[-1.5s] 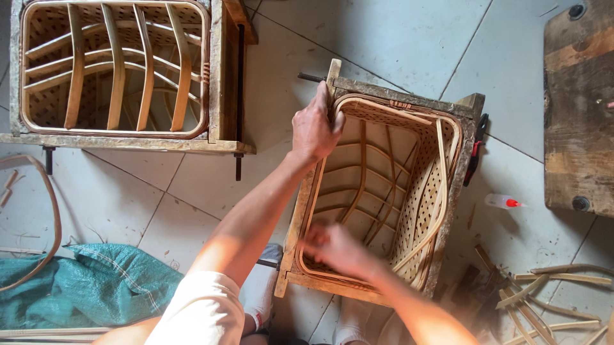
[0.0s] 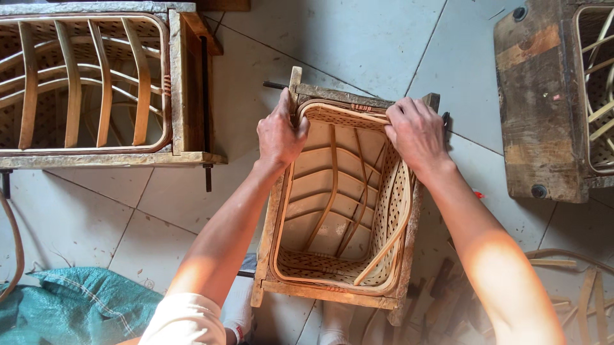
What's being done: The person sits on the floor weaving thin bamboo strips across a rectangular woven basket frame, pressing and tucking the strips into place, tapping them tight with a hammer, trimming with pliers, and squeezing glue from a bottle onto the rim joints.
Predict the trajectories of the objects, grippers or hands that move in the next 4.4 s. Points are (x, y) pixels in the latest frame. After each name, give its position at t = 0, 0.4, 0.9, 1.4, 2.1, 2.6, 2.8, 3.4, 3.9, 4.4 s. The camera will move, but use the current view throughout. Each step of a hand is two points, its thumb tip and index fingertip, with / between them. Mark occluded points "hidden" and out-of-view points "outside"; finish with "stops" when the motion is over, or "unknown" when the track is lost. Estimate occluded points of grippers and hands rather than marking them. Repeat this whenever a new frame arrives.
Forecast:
yellow-handled cutting shears: hidden hidden hidden hidden (459, 298) (459, 298) (459, 298) (465, 295) (525, 329) (359, 186)
dark-bladed knife: hidden hidden hidden hidden (481, 321) outside (501, 333) stops
left hand: (303, 117)/(285, 83) (303, 118)/(285, 84) (349, 118)/(366, 104) (348, 122)/(364, 109) (336, 120)/(350, 118) (342, 117)/(352, 117) (345, 116)/(352, 117) (344, 119)/(361, 111) stops
right hand: (385, 127)/(393, 115) (387, 118)/(397, 116) (389, 117)/(397, 115) (483, 116)/(498, 111) (496, 310)/(497, 307) outside/(496, 344) (469, 314)/(481, 304) (440, 299)/(485, 297) (515, 343)/(504, 324) (341, 183)/(339, 185)

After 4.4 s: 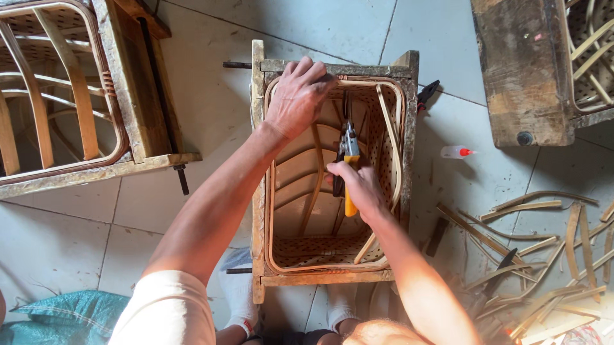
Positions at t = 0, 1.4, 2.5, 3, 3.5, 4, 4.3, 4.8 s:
bent pale bamboo strip: (397, 172) (397, 172) (395, 185) (424, 200) hidden hidden hidden hidden
yellow-handled cutting shears: (349, 161) (381, 165) hidden hidden (463, 233) stops
left hand: (324, 94)/(336, 79) (322, 94)/(341, 74) (337, 87)/(350, 72) (330, 94)/(348, 73) (329, 88)/(347, 76) (328, 102)/(344, 86) (330, 111)/(341, 96) (328, 113)/(340, 103)
right hand: (330, 162)/(328, 163) (359, 167)/(358, 163) (369, 110)/(383, 88) (407, 111)/(419, 84) (366, 104)/(353, 105) (353, 75)/(343, 76) (351, 85)/(344, 92) (352, 90)/(344, 96)

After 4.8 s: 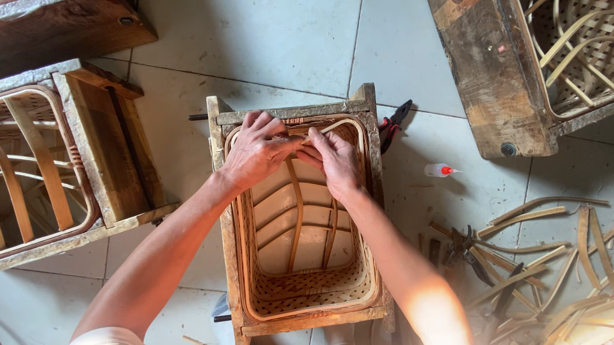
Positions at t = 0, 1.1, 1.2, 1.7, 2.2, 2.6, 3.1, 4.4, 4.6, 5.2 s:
hammer with wooden handle: hidden hidden hidden (394, 323) hidden hidden hidden (429, 326) (455, 337) (412, 318)
left hand: (293, 153)/(302, 142) (303, 147)/(300, 137) (305, 146)/(297, 137) (308, 143)/(300, 135) (306, 144)/(296, 140) (304, 143)/(303, 136) (303, 143)/(310, 136) (300, 152)/(293, 144) (301, 151)/(294, 144) (304, 146)/(299, 138)
right hand: (313, 127)/(308, 134) (320, 144)/(319, 147) (352, 138)/(368, 131) (359, 158)/(375, 122) (387, 301)/(389, 294) (382, 309)/(384, 304) (271, 335)/(277, 329) (413, 325)/(425, 314) outside/(458, 325) (389, 315)/(389, 287)

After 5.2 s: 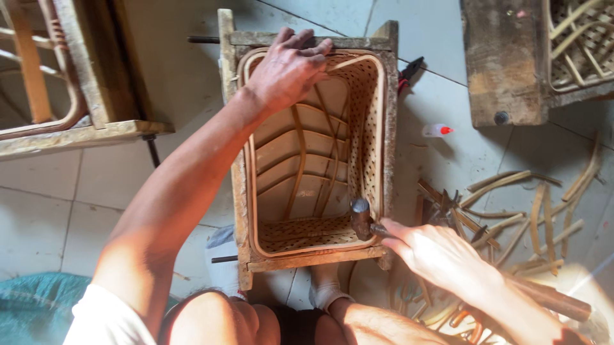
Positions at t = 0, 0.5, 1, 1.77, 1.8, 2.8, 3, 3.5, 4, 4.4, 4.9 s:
hammer with wooden handle: (413, 241) (320, 242) (355, 286) (418, 153) (420, 139) (399, 168) (392, 185) stops
bamboo inner rim hoop: (314, 153) (320, 147) (317, 149) (313, 163) (313, 160) (309, 157) (310, 158) (305, 161) (303, 158) stops
left hand: (322, 77)/(317, 67) (318, 72)/(320, 66) (321, 72)/(319, 63) (311, 80)/(309, 73) (313, 79)/(309, 72) (297, 79)/(294, 69) (299, 78)/(295, 68) (295, 81)/(286, 73) (286, 80)/(288, 72) (286, 80)/(289, 71) (287, 76)/(287, 67)
right hand: (390, 240)/(388, 220) (302, 244)/(304, 225) (355, 289)/(349, 266) (407, 152)/(399, 161) (408, 134)/(400, 144) (390, 163)/(394, 148) (415, 147)/(417, 132) (229, 146)/(225, 139) stops

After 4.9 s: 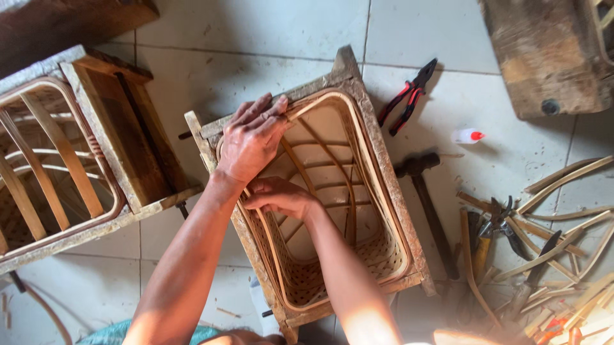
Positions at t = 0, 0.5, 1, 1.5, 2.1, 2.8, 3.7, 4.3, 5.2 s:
long curved bamboo strip: (571, 169) (571, 169) (571, 169) (571, 169) (571, 169) outside (375, 182) (375, 181) (363, 184)
bamboo inner rim hoop: (315, 199) (316, 201) (313, 199) (300, 201) (299, 197) (313, 198) (314, 193) stops
left hand: (284, 124)/(282, 117) (286, 124)/(281, 100) (279, 125)/(285, 102) (276, 120)/(278, 104) (270, 117)/(271, 104) (281, 118)/(281, 99) (292, 115)/(291, 93) (292, 115)/(291, 94) (276, 120)/(300, 94)
right hand: (243, 203)/(236, 194) (374, 153)/(354, 140) (370, 157)/(352, 141) (393, 138)/(389, 119) (546, 203)/(541, 182) (597, 152)/(600, 139) (334, 114)/(332, 91) (330, 120)/(326, 96) (309, 132)/(307, 108)

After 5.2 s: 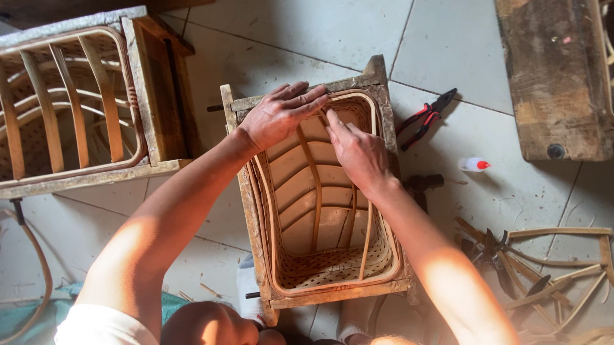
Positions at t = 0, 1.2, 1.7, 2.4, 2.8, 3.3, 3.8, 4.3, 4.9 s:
woven basket in wooden mold frame: (321, 192) (321, 192) (311, 186) (303, 196) (297, 190) (297, 190) (296, 192) (305, 191) (276, 204)
long curved bamboo strip: (368, 192) (337, 150) stops
hammer with wooden handle: (422, 196) (422, 196) (461, 218) (211, 225) (193, 208) (180, 163) (199, 130) (151, 210) (335, 253)
bamboo inner rim hoop: (323, 192) (304, 171) (311, 185) (310, 193) (308, 187) (308, 188) (307, 190) (315, 189) (285, 202)
left hand: (299, 114)/(327, 94) (182, 133)/(132, 82) (225, 153)/(201, 151) (221, 193)/(203, 186) (228, 192)/(193, 164) (230, 184)/(209, 177) (233, 173)/(214, 166) (249, 171)/(224, 153) (211, 193)/(189, 177)
right hand: (328, 130)/(331, 108) (455, 226)/(456, 205) (457, 228)/(465, 219) (250, 202)/(233, 218) (251, 205)/(250, 216) (260, 163)/(276, 178) (255, 125)/(273, 136) (244, 204)/(253, 195) (406, 260)/(411, 244)

